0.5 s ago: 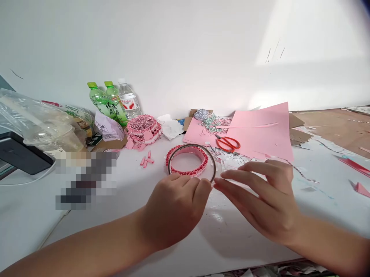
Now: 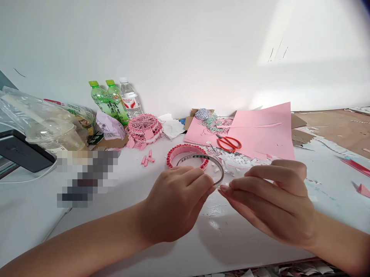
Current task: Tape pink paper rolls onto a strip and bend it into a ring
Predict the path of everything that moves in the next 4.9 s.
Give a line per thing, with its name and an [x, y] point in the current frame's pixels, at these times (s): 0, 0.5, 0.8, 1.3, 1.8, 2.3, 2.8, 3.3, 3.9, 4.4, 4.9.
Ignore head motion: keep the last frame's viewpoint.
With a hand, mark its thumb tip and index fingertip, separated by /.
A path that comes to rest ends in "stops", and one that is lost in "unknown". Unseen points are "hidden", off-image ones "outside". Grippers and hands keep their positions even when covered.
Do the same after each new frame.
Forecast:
ring of pink paper rolls: [187, 158] [187, 158] [187, 158] [187, 159] [181, 156] [198, 158] [193, 153] [192, 150] [192, 148] [194, 146] [190, 141]
thin tape roll: [200, 172] [194, 162] [211, 155] [240, 178] [241, 183] [237, 187] stops
strip of white tape: hidden hidden hidden hidden hidden [240, 177] [213, 210] [206, 199] [207, 195] [207, 194] [204, 185]
left hand: [210, 187]/[209, 196] [180, 141]/[185, 159] [200, 163]/[207, 173] [204, 174]/[203, 166] [193, 167]/[186, 174] [200, 160]/[213, 155] [190, 162]/[211, 165] [195, 173]/[220, 163] [204, 177]/[223, 174] [207, 178]/[217, 171] [201, 188]/[218, 178]
right hand: [228, 185]/[230, 197] [248, 168]/[240, 154] [237, 176]/[270, 140] [233, 177]/[239, 144] [233, 159]/[228, 140] [264, 195]/[244, 174] [277, 243]/[211, 189] [264, 236]/[212, 189] [258, 225]/[212, 189] [254, 215]/[214, 187] [264, 217]/[217, 192]

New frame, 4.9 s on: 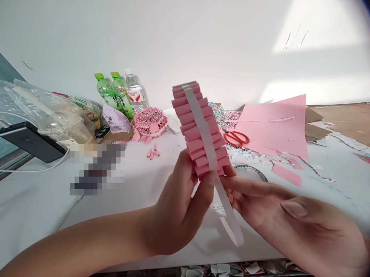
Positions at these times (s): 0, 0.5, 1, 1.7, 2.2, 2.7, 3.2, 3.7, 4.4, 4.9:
ring of pink paper rolls: [200, 131] [194, 124] [191, 129] [192, 147] [194, 149] [190, 149] [194, 150] [204, 150] [201, 146] [199, 146]
strip of white tape: [216, 175] [212, 169] [208, 168] [205, 169] [217, 187] [206, 180] [205, 185] [215, 180] [205, 179] [204, 178]
left hand: [213, 178]/[232, 168] [214, 188]/[243, 162] [209, 179]/[232, 155] [195, 148]/[212, 147] [198, 151]/[211, 150] [194, 140]/[205, 141] [204, 155]/[211, 145] [216, 153]/[226, 149] [208, 151]/[222, 155] [197, 141]/[220, 149]
right hand: [282, 210]/[230, 182] [320, 232]/[238, 192] [313, 241]/[242, 191] [219, 203]/[222, 201] [238, 220]/[240, 207] [230, 202]/[225, 199] [234, 210]/[224, 204] [238, 208]/[224, 200] [233, 214]/[212, 202] [232, 205]/[221, 202]

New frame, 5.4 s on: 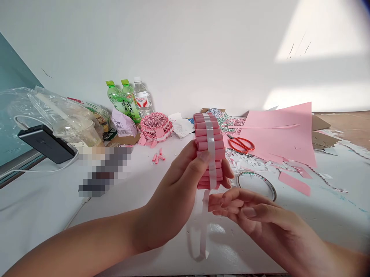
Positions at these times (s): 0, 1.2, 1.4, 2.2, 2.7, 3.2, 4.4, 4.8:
ring of pink paper rolls: [209, 150] [200, 152] [196, 151] [197, 157] [196, 150] [210, 156] [201, 155] [202, 159]
strip of white tape: [213, 181] [210, 179] [207, 177] [206, 175] [209, 170] [217, 176] [209, 173] [211, 171]
left hand: [210, 149]/[230, 151] [214, 146]/[222, 150] [208, 142]/[215, 148] [215, 151]/[219, 155] [211, 160]/[222, 138] [214, 141]/[235, 144] [214, 154]/[220, 148] [218, 149]/[237, 148]
right hand: [241, 214]/[227, 207] [249, 211]/[230, 199] [266, 227]/[240, 212] [254, 220]/[233, 203] [227, 212]/[214, 201] [219, 232]/[223, 237] [228, 225]/[217, 221] [227, 215]/[218, 206]

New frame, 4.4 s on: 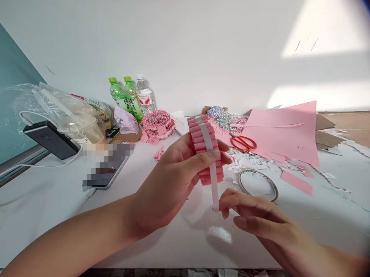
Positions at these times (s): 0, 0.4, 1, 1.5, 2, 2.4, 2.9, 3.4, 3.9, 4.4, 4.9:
ring of pink paper rolls: [206, 149] [207, 153] [207, 153] [209, 158] [204, 141] [192, 139] [202, 152] [205, 156] [207, 155] [211, 161] [210, 167]
strip of white tape: [213, 168] [215, 166] [209, 161] [221, 162] [217, 155] [206, 152] [211, 166] [212, 168] stops
left hand: [219, 148]/[225, 143] [223, 143]/[243, 142] [211, 135]/[227, 152] [226, 142]/[241, 155] [214, 150]/[229, 150] [198, 140]/[213, 138] [204, 146]/[218, 151] [200, 146]/[218, 151] [205, 148]/[221, 155] [213, 155]/[227, 160] [209, 149]/[223, 158]
right hand: [231, 219]/[221, 215] [230, 210]/[221, 201] [226, 211]/[214, 193] [243, 217]/[224, 187] [272, 209]/[232, 181] [280, 234]/[228, 175] [224, 198]/[226, 207] [223, 206]/[229, 218] [219, 209]/[229, 220] [222, 200]/[225, 208] [222, 198]/[233, 204]

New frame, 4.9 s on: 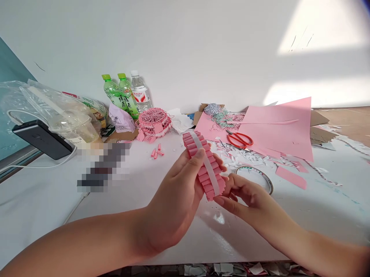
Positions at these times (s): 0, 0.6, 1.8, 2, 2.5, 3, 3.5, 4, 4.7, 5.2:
ring of pink paper rolls: [204, 165] [210, 174] [216, 160] [217, 161] [230, 173] [233, 167] [226, 157] [230, 156] [231, 158] [231, 160]
strip of white tape: [208, 165] [213, 170] [221, 157] [221, 157] [231, 161] [237, 160] [234, 154] [239, 154] [244, 157] [247, 161]
left hand: [202, 146]/[216, 155] [202, 145]/[219, 153] [225, 175]/[230, 171] [224, 173]/[233, 169] [229, 178]/[248, 182] [237, 186]/[249, 182] [223, 176]/[234, 183] [221, 175]/[229, 188] [223, 181]/[230, 191] [227, 180]/[222, 193]
right hand: [216, 195]/[227, 201] [217, 198]/[216, 198] [237, 181]/[231, 173] [239, 182]/[232, 174] [249, 195]/[238, 184] [251, 204]/[241, 190] [251, 206]/[257, 181] [250, 203]/[247, 184] [246, 205]/[244, 187] [247, 204]/[245, 186]

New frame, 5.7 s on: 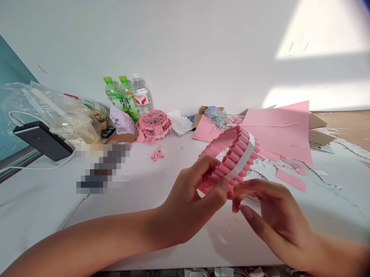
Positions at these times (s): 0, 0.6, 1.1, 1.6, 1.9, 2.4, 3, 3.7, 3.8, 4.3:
strip of white tape: [243, 160] [239, 154] [238, 154] [238, 156] [233, 154] [243, 159] [251, 163] [240, 154] [240, 153] [237, 152]
left hand: [228, 181]/[227, 189] [231, 178]/[230, 173] [224, 177]/[224, 186] [228, 186]/[224, 189] [220, 178]/[219, 187] [229, 187]/[229, 192] [239, 188]/[234, 200] [233, 177]/[231, 184] [232, 176]/[232, 182] [231, 179]/[231, 184]
right hand: [245, 208]/[243, 190] [245, 206]/[242, 187] [244, 208]/[241, 190] [243, 208]/[240, 190] [243, 209]/[238, 190] [246, 213]/[244, 193] [245, 220]/[234, 210] [248, 228]/[235, 220] [248, 229]/[235, 223] [244, 218]/[239, 198]

